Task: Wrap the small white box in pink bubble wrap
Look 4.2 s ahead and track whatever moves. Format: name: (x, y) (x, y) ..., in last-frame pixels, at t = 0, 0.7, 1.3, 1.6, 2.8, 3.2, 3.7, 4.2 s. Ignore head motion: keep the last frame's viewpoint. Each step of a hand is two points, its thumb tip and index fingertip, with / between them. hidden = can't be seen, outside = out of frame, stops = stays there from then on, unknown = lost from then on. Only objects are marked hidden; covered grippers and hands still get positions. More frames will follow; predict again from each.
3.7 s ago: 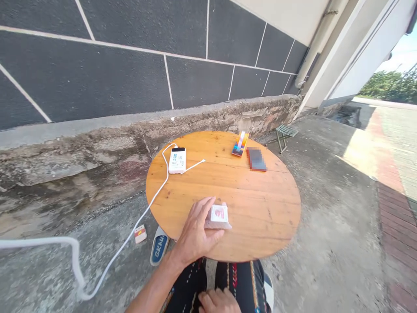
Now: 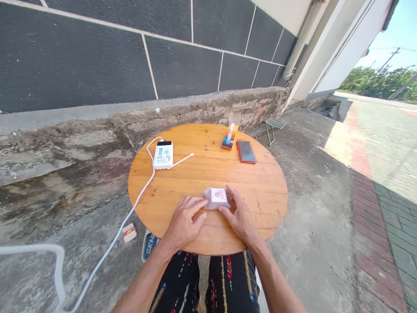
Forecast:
left hand: (203, 214)/(210, 202) (201, 213)/(205, 211) (202, 215)/(209, 208) stops

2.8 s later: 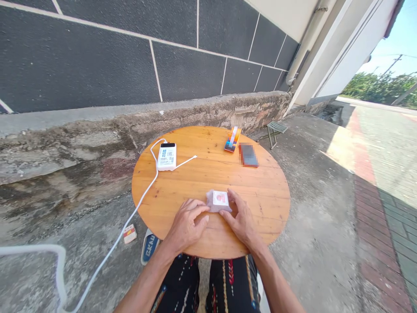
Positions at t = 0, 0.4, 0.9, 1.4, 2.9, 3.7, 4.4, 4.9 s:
small white box with red logo: (220, 200) (220, 199) (221, 199) (221, 199) (219, 199) (220, 201) (220, 208) (221, 200)
left hand: (205, 216)/(212, 211) (204, 214)/(212, 209) (204, 214)/(213, 208) (204, 214)/(212, 208) (203, 215)/(212, 210) (216, 205)/(214, 191) (214, 215)/(215, 189) (216, 205)/(214, 188)
right hand: (223, 211)/(229, 190) (223, 210)/(229, 190) (224, 210)/(229, 191) (225, 209)/(230, 190) (225, 210)/(230, 189) (228, 213)/(231, 189) (230, 220)/(231, 193) (227, 215)/(232, 191)

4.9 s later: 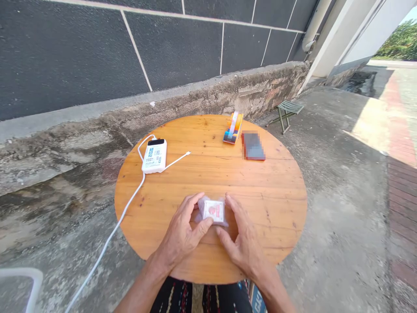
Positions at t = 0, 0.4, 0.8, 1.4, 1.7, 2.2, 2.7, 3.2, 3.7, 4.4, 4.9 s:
pink bubble wrap sheet: (212, 211) (213, 211) (212, 211) (212, 213) (210, 213) (208, 213) (210, 208) (212, 203) (213, 203) (213, 205) (222, 208)
left hand: (207, 218)/(205, 195) (206, 218)/(206, 197) (205, 218)/(205, 196) (203, 218)/(203, 196) (202, 219)/(204, 198) (200, 222)/(201, 196) (198, 225)/(204, 196) (199, 230)/(205, 200) (202, 226)/(207, 206) (187, 209)/(189, 214) (180, 210)/(181, 198)
right hand: (222, 229)/(228, 199) (224, 227)/(228, 200) (224, 226)/(228, 200) (223, 215)/(221, 208) (215, 208)/(213, 208) (217, 198)/(214, 201) (220, 182)/(220, 188) (226, 162)/(227, 168) (229, 150)/(228, 156) (220, 202)/(227, 206) (253, 214)/(252, 221)

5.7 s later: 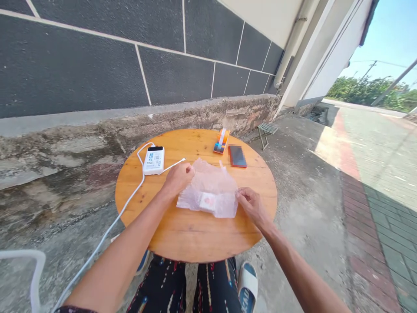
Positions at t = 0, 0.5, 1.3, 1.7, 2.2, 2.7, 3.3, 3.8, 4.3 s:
small white box with red logo: (208, 202) (208, 192) (208, 193) (208, 193) (208, 193) (208, 193) (208, 192) (251, 190) (251, 190)
pink bubble wrap sheet: (210, 190) (208, 183) (201, 197) stops
left hand: (192, 171)/(192, 176) (195, 184)/(200, 175) (191, 184)/(192, 179) (194, 166)/(193, 167) (190, 167)/(189, 163) (192, 214)/(195, 199) (186, 219)/(190, 200) stops
right hand: (238, 193)/(238, 199) (232, 181)/(227, 177) (232, 182)/(229, 187) (223, 165)/(223, 168) (236, 165)/(233, 170) (225, 217)/(222, 219) (212, 199)/(209, 179) (252, 194)/(254, 180) (230, 206)/(224, 197)

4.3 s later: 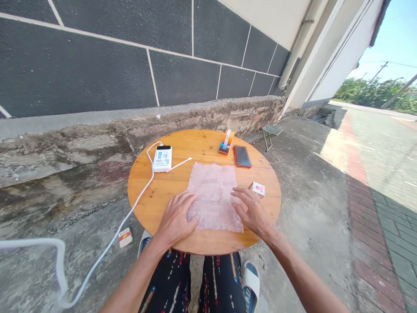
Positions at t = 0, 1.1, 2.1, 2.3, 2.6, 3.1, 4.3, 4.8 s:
left hand: (194, 215)/(198, 197) (192, 215)/(197, 198) (202, 200)/(204, 187) (201, 199)/(204, 188) (201, 201)/(203, 188) (201, 200)/(204, 189) (219, 215)/(223, 198) (203, 245)/(210, 228)
right hand: (236, 203)/(230, 195) (242, 223)/(236, 224) (221, 199)/(218, 191) (212, 213)/(209, 201) (221, 225)/(216, 215) (227, 194)/(216, 188) unknown

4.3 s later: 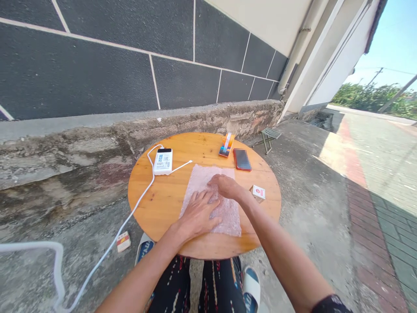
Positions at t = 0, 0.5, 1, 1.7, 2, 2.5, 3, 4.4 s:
small white box with red logo: (258, 194) (258, 194) (258, 194) (259, 194) (254, 193) (211, 195) stops
left hand: (219, 218)/(223, 202) (203, 249)/(210, 233) (195, 213)/(201, 206) (194, 214)/(200, 207) (193, 215)/(199, 207) (193, 215)/(199, 208) (193, 215)/(199, 208) (196, 230)/(203, 219)

